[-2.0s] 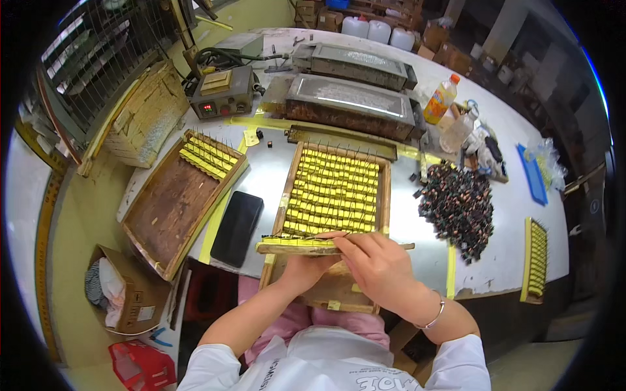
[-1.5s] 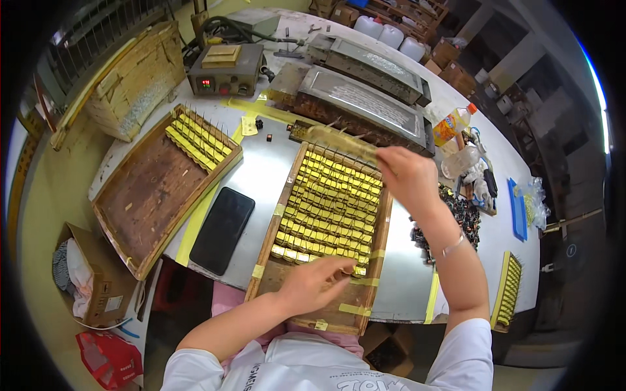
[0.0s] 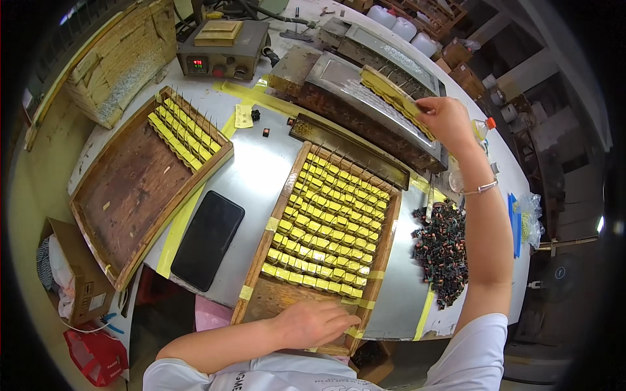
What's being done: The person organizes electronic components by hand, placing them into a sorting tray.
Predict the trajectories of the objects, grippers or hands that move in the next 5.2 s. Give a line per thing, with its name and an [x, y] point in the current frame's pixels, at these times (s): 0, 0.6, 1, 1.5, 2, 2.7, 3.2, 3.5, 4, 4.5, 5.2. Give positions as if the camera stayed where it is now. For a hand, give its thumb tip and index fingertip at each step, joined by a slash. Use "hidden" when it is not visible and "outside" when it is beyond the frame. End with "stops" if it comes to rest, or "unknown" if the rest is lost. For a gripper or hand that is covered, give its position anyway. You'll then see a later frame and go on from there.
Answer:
wooden holder stick with yellow tape: [400, 98] [398, 83] [395, 86] [393, 86] [394, 85] [413, 97] [436, 268] [480, 265] [471, 201] [457, 112] [445, 111]
row of yellow components with wire leads: [392, 101] [391, 85] [387, 88] [386, 87] [387, 87] [405, 98] [428, 280] [483, 265] [479, 187] [459, 106] [444, 104]
left hand: [345, 329]/[360, 319] [345, 321]/[360, 310] [343, 320]/[359, 307] [342, 320]/[359, 305] [342, 320]/[359, 306] [351, 328]/[365, 317] [345, 284]/[373, 276] [407, 287]/[414, 276] [435, 186]/[425, 183] [425, 87]/[421, 75] [408, 82]/[411, 74]
right hand: [419, 116]/[419, 103] [415, 100]/[416, 91] [413, 102]/[413, 92] [412, 101]/[411, 91] [412, 101]/[411, 91] [433, 116]/[430, 103] [457, 276]/[451, 261] [480, 288]/[485, 272] [505, 212]/[504, 203] [484, 148]/[487, 144] [471, 139]/[473, 135]

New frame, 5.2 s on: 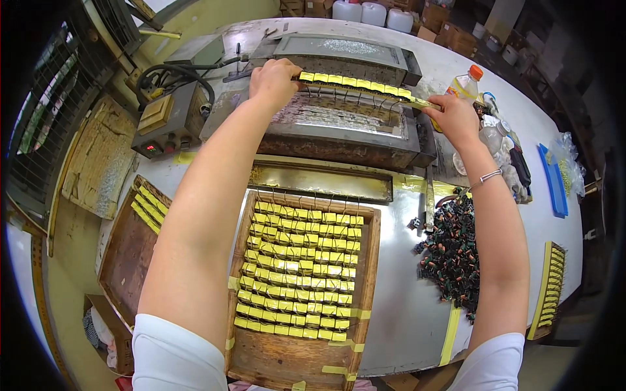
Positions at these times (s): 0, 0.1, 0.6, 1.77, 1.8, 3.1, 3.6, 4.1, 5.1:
wooden holder stick with yellow tape: [366, 91] [365, 91] [366, 84] [72, 311] [71, 307] [97, 296] [117, 335] [219, 380] [275, 379]
row of yellow components with wire leads: [356, 83] [356, 83] [358, 78] [150, 215] [147, 215] [150, 226] [150, 232] stops
left hand: [295, 85]/[298, 72] [295, 86]/[298, 73] [290, 77]/[290, 65] [108, 339]/[103, 331] [107, 339]/[101, 331] [112, 315]/[106, 308] [114, 317]/[108, 309] [132, 317]/[119, 303] [133, 306]/[130, 297]
right hand: [426, 110]/[430, 102] [425, 110]/[430, 102] [435, 106]/[440, 97] [93, 346]/[113, 355] [90, 339]/[109, 347] [107, 315]/[122, 313] [135, 364]/[155, 367] outside outside

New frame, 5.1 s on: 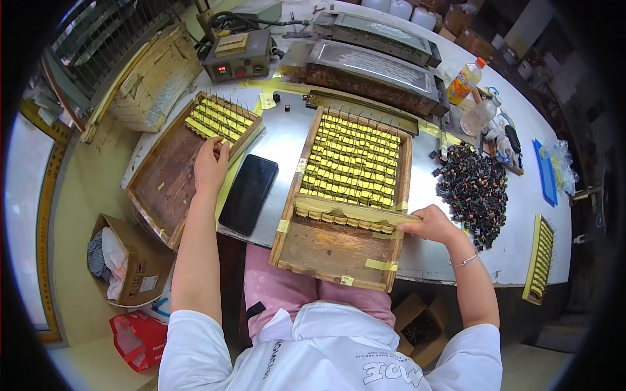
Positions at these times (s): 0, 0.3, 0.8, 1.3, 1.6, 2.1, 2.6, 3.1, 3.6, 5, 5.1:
wooden holder stick with yellow tape: [358, 214] [362, 241] [380, 261] [383, 261] [382, 262] [372, 261] [362, 263] [362, 259] [367, 251] [367, 236] [367, 236]
row of yellow components with wire leads: [345, 222] [345, 242] [353, 259] [354, 260] [354, 260] [342, 258] [337, 258] [343, 258] [345, 254] [330, 241] [330, 241]
left hand: [227, 145]/[222, 141] [253, 173]/[252, 169] [354, 257]/[350, 242] [368, 249]/[368, 240] [366, 249]/[367, 240] [282, 207]/[289, 198] [314, 246]/[314, 237] [278, 226]/[280, 222] [299, 246]/[298, 237] [374, 258]/[367, 241] [373, 258]/[366, 237]
right hand: [399, 230]/[413, 230] [404, 257]/[425, 253] [406, 268]/[419, 255] [403, 264]/[410, 247] [402, 257]/[404, 248] [382, 249]/[383, 245] [377, 250]/[373, 238] [409, 253]/[414, 243] [406, 260]/[415, 260] [411, 253]/[421, 253] [411, 253]/[421, 253]

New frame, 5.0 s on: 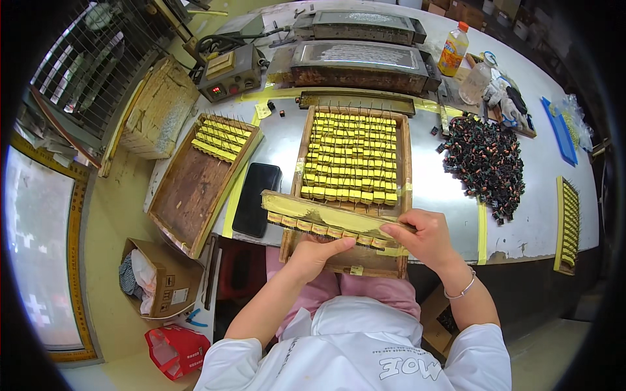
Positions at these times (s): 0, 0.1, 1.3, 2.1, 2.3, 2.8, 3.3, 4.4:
wooden holder stick with yellow tape: [338, 217] [339, 217] [360, 191] [322, 179] [315, 187] [304, 186] [303, 185] [323, 189]
row of yellow components with wire leads: [327, 231] [327, 231] [348, 197] [311, 184] [305, 193] [295, 194] [294, 193] [312, 194]
flat metal scraper: [444, 116] [444, 116] [444, 116] [443, 64] [379, 60] [285, 67] [302, 67] [381, 65]
left hand: [350, 239]/[346, 223] [350, 239]/[345, 220] [356, 201]/[355, 183] [320, 187]/[327, 177] [312, 195]/[319, 185] [301, 198]/[309, 186] [300, 197]/[307, 186] [315, 203]/[318, 187]
right hand: [384, 229]/[400, 229] [384, 229]/[400, 229] [438, 130]/[441, 132] [410, 69]/[417, 75] [341, 50]/[345, 53] [255, 71]/[258, 75] [274, 69]/[276, 73] [370, 71]/[370, 73]

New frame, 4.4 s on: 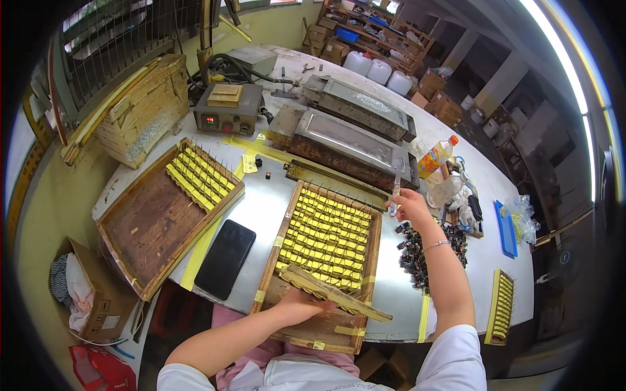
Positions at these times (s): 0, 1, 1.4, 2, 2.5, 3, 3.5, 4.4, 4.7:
wooden holder stick with yellow tape: [338, 294] [341, 287] [332, 282] [318, 282] [314, 285] [330, 175] [325, 171] [335, 134] [334, 136]
row of yellow components with wire leads: [328, 297] [330, 291] [321, 287] [306, 286] [300, 280] [324, 176] [321, 173] [331, 138] [330, 139]
flat metal scraper: [396, 184] [412, 205] [409, 214] stops
left hand: [333, 307]/[330, 290] [340, 300]/[336, 283] [331, 293]/[328, 277] [323, 290]/[318, 273] [321, 290]/[317, 272] [324, 286]/[328, 281] [323, 283]/[327, 279] stops
right hand: [395, 195]/[391, 195] [411, 218]/[419, 212] [368, 250]/[365, 243] [327, 292]/[327, 277] [325, 291]/[319, 279] [348, 186]/[346, 179] [341, 180]/[339, 174] [353, 144]/[351, 138] [351, 144]/[348, 139]

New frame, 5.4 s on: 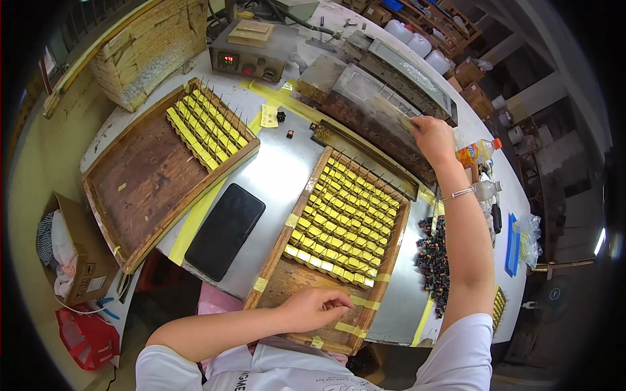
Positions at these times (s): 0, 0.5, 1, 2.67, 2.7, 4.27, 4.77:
wooden holder stick with yellow tape: [395, 111] [397, 109] [408, 112] [455, 187] [455, 178] [447, 134] [462, 132]
row of yellow components with wire leads: [389, 113] [391, 111] [401, 115] [453, 167] [453, 159] [444, 126] [459, 125]
left hand: [346, 312]/[349, 305] [347, 312]/[349, 306] [347, 318]/[350, 310] [414, 170]/[410, 165] [415, 156]/[411, 152] [413, 104]/[416, 96] [422, 101]/[423, 92]
right hand: [414, 130]/[413, 120] [415, 129]/[414, 119] [430, 136]/[429, 125] [487, 210]/[485, 203] [487, 205]/[486, 198] unknown

